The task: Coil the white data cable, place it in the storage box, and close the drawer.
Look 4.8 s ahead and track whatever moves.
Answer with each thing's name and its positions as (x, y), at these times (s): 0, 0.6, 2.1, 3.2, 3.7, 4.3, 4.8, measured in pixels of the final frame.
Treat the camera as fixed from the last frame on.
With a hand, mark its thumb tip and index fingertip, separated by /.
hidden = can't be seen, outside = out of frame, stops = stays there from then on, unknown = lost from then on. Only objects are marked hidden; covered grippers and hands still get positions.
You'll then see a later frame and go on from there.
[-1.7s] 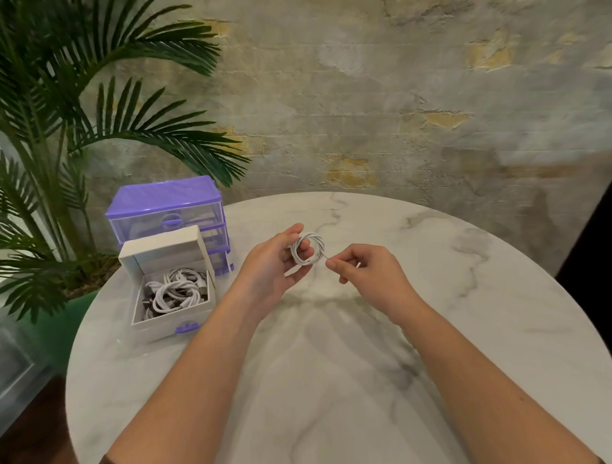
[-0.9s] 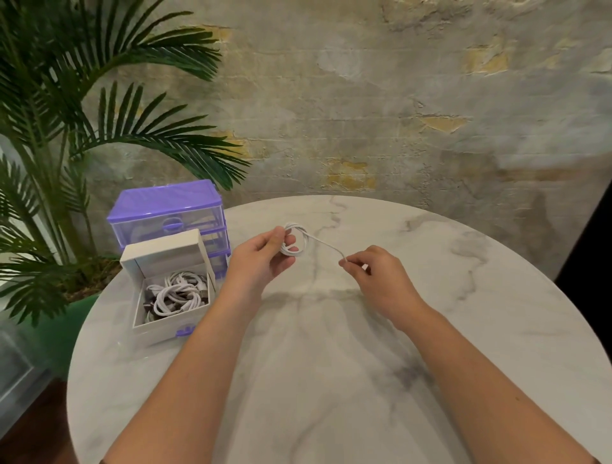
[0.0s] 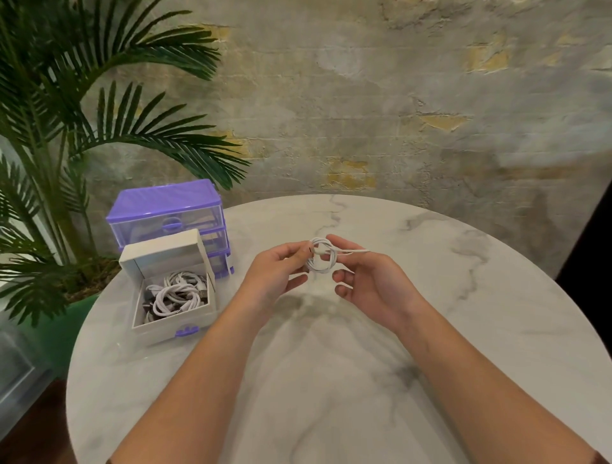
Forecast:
white data cable: (321, 255) (302, 247) (302, 264) (312, 262) (324, 265) (322, 263) (315, 256)
left hand: (310, 244)/(318, 243) (291, 234)/(294, 233) (301, 239)/(305, 242) (307, 250)/(311, 243) (315, 251)/(320, 245) (317, 249)/(321, 242) (304, 242)/(308, 235)
right hand: (333, 260)/(321, 242) (323, 309)/(312, 280) (324, 271)/(331, 277) (354, 264)/(346, 264) (351, 248)/(349, 243) (324, 262)/(327, 248) (315, 300)/(318, 269)

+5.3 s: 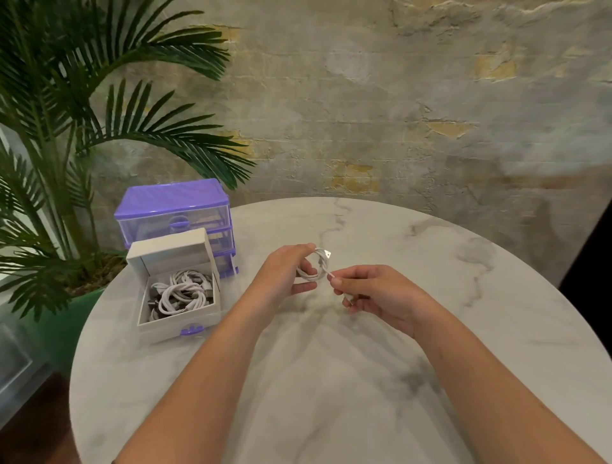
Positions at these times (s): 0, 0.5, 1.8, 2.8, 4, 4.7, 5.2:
white data cable: (313, 265) (308, 267) (328, 269) (326, 272) (176, 279) (166, 291) (164, 292)
left hand: (313, 247)/(318, 249) (311, 243)/(311, 249) (319, 253)/(319, 241) (319, 250)/(322, 248) (136, 274)/(149, 277) (147, 292)/(145, 291) (116, 267)/(133, 280)
right hand: (330, 286)/(327, 284) (334, 277)/(334, 281) (331, 268)/(327, 259) (317, 274)/(315, 278) (169, 267)/(177, 281) (148, 275)/(165, 288) (216, 250)/(215, 266)

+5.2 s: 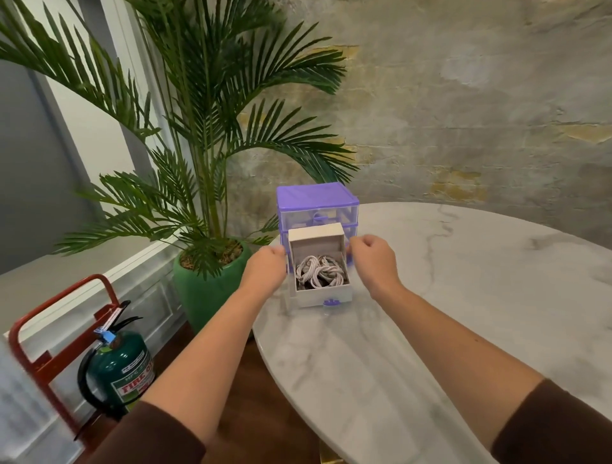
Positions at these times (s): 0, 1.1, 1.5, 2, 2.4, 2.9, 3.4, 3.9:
left hand: (279, 247)/(286, 258) (301, 230)/(293, 256) (305, 234)/(295, 262) (314, 257)/(307, 270) (316, 267)/(293, 257) (319, 266)/(297, 247) (323, 267)/(300, 246) (310, 260)/(298, 249)
right hand: (354, 242)/(351, 255) (335, 223)/(336, 238) (336, 229)/(342, 240) (339, 255)/(339, 254) (343, 267)/(344, 260) (344, 266)/(350, 252) (346, 273)/(351, 256) (349, 266)/(346, 254)

